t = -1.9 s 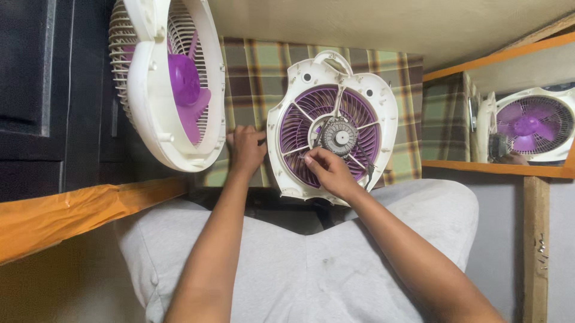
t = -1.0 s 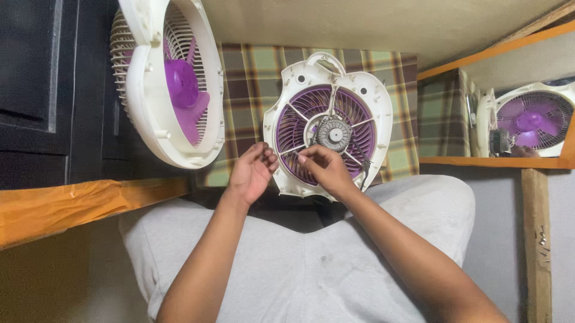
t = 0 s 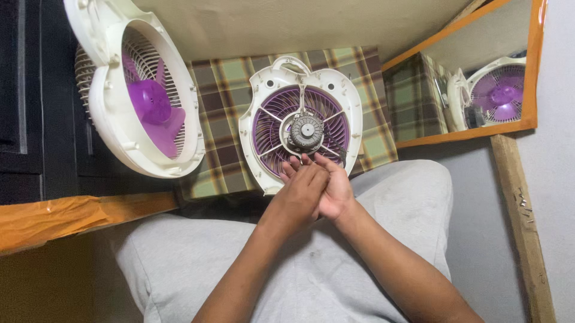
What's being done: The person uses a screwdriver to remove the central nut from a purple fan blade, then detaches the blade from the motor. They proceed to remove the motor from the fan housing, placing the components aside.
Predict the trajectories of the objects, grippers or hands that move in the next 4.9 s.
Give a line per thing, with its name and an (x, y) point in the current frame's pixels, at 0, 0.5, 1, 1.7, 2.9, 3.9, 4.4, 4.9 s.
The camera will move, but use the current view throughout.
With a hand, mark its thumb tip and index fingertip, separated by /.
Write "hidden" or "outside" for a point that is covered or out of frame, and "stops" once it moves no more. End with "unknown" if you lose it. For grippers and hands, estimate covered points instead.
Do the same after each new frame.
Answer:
bunch of small screws: (323, 183) (368, 194) (414, 196) (471, 198) (493, 176) (501, 182) stops
left hand: (317, 192)/(325, 178) (318, 183)/(322, 166) (413, 169)/(443, 185) (453, 184)/(451, 183) (483, 177)/(479, 174) (483, 196)/(482, 191) (480, 173)/(479, 170) (470, 172)/(478, 170)
right hand: (317, 154)/(303, 156) (366, 165)/(356, 164) (432, 187)/(423, 188) (457, 199)/(447, 186) (478, 200)/(486, 182) (468, 199)/(477, 194) (462, 205)/(468, 198) (448, 210)/(453, 203)

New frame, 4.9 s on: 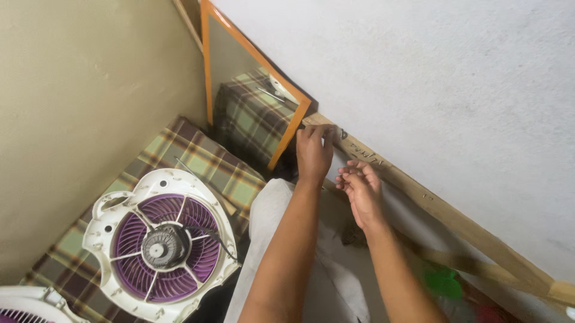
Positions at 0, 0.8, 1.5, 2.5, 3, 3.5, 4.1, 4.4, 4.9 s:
gray metal fan motor: (163, 247) (163, 247) (177, 238) (164, 257) (166, 261) (169, 267) stops
left hand: (329, 133)/(331, 127) (177, 285)/(173, 277) (206, 237)/(155, 243) (179, 252)/(166, 254) (181, 253)/(166, 261) (178, 260)/(181, 254) (177, 266)/(182, 261) (176, 269)/(182, 262) (175, 268)/(185, 256)
right hand: (347, 175)/(348, 165) (226, 185)/(221, 179) (253, 195)/(259, 174) (248, 206)/(252, 185) (210, 218)/(216, 216) (183, 279)/(187, 265) (175, 285)/(169, 268) (177, 283)/(176, 261) (175, 290)/(170, 274)

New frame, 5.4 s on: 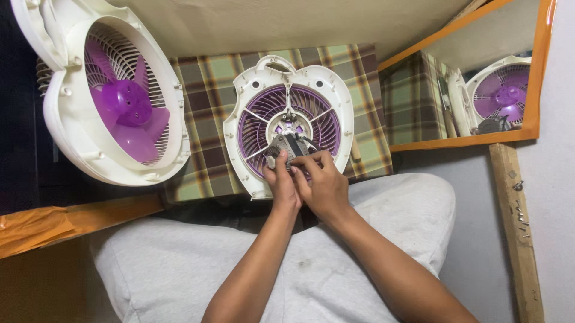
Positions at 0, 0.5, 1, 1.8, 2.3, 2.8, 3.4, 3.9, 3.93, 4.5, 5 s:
gray metal fan motor: (288, 152) (288, 154) (290, 154) (285, 154) (283, 157) (298, 162) (305, 166) (300, 169) (299, 168) (294, 176) (295, 176)
long metal bolt: hidden hidden hidden hidden (305, 161) (382, 130) hidden hidden hidden (371, 143) (371, 143)
left hand: (281, 151)/(280, 151) (273, 155)/(291, 147) (275, 154)/(292, 154) (282, 157)/(275, 155) (286, 157)/(270, 156) (297, 167)/(287, 148) (312, 172)/(297, 145) (317, 184)/(296, 145) (316, 184)/(293, 145) (310, 197)/(285, 157) (306, 196)/(288, 157)
right hand: (293, 171)/(297, 160) (287, 177)/(305, 145) (290, 177)/(294, 162) (293, 177)/(292, 171) (303, 162)/(310, 151) (376, 135)/(380, 128) (369, 141)/(373, 135) (373, 129)/(379, 121) (369, 129)/(374, 122) (310, 142)/(298, 149) (306, 150)/(298, 151)

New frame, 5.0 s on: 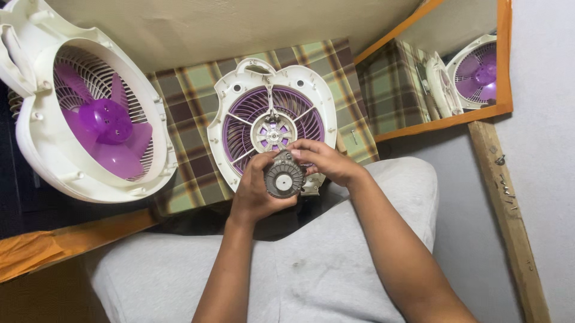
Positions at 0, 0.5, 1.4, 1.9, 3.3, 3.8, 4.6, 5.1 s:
gray metal fan motor: (285, 177) (288, 177) (281, 176) (264, 168) (266, 171) (252, 160) (254, 168) (277, 166)
white fan housing with purple grille: (272, 129) (272, 129) (272, 129) (272, 129) (261, 129) (262, 130) (270, 126) (270, 126)
long metal bolt: hidden (291, 154) (298, 151) (353, 122) (345, 124) stops
left hand: (297, 196)/(275, 159) (288, 201)/(282, 164) (288, 196)/(274, 161) (260, 167)/(254, 154) (233, 167)/(271, 149) (239, 160)/(250, 145) (273, 180)/(242, 148) (295, 186)/(266, 149)
right hand: (293, 150)/(286, 152) (291, 159)/(286, 155) (311, 152)/(306, 149) (358, 123)/(361, 122) (287, 177)/(283, 155) (299, 205)/(301, 210) (313, 153)/(316, 157) (277, 186)/(278, 156)

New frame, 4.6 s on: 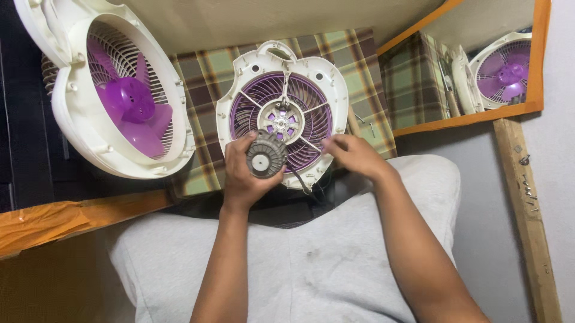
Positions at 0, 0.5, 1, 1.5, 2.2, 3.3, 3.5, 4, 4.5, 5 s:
gray metal fan motor: (266, 156) (289, 156) (287, 150) (272, 166) stops
wooden-handled screwdriver: (351, 118) (351, 118) (351, 118) (356, 118) (389, 100) (350, 154) (346, 150) (344, 151) (347, 151) (342, 156)
left hand: (285, 169)/(256, 135) (306, 177)/(281, 137) (283, 154)/(271, 132) (251, 172)/(279, 138) (258, 171)/(273, 138) (247, 156)/(268, 145) (253, 158)/(269, 144) stops
right hand: (325, 144)/(327, 149) (288, 175)/(289, 146) (282, 173)/(293, 129) (357, 137)/(371, 122) (405, 106)/(413, 98) (387, 148)/(392, 131) (382, 143)/(388, 127) (381, 142)/(387, 127) (382, 143)/(389, 129) (371, 155)/(384, 132)

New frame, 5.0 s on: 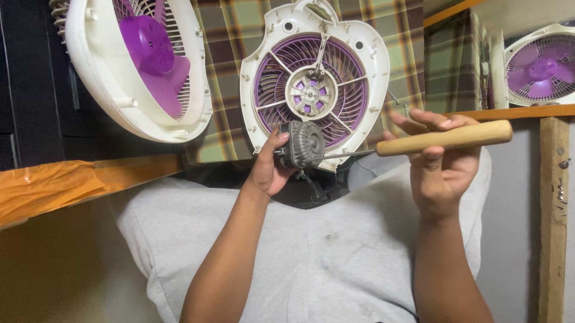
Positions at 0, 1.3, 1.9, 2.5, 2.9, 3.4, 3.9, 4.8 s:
gray metal fan motor: (301, 144) (291, 136) (290, 137) (296, 143) (293, 140) (295, 143) (292, 141) (304, 148)
wooden-handled screwdriver: (413, 144) (420, 138) (414, 144) (418, 135) (415, 139) (414, 130) (419, 141) (430, 130)
left hand: (285, 133)/(298, 121) (282, 133)/(280, 113) (274, 133)/(282, 115) (287, 135)/(291, 118) (281, 131)/(286, 114) (284, 136)/(287, 120) (280, 135)/(282, 117) (294, 142)/(295, 124)
right hand: (432, 147)/(446, 124) (420, 144)/(518, 136) (417, 148)/(499, 137) (429, 138)/(519, 122) (424, 144)/(517, 131) (426, 132)/(510, 118) (431, 135)/(516, 122) (466, 128)/(549, 107)

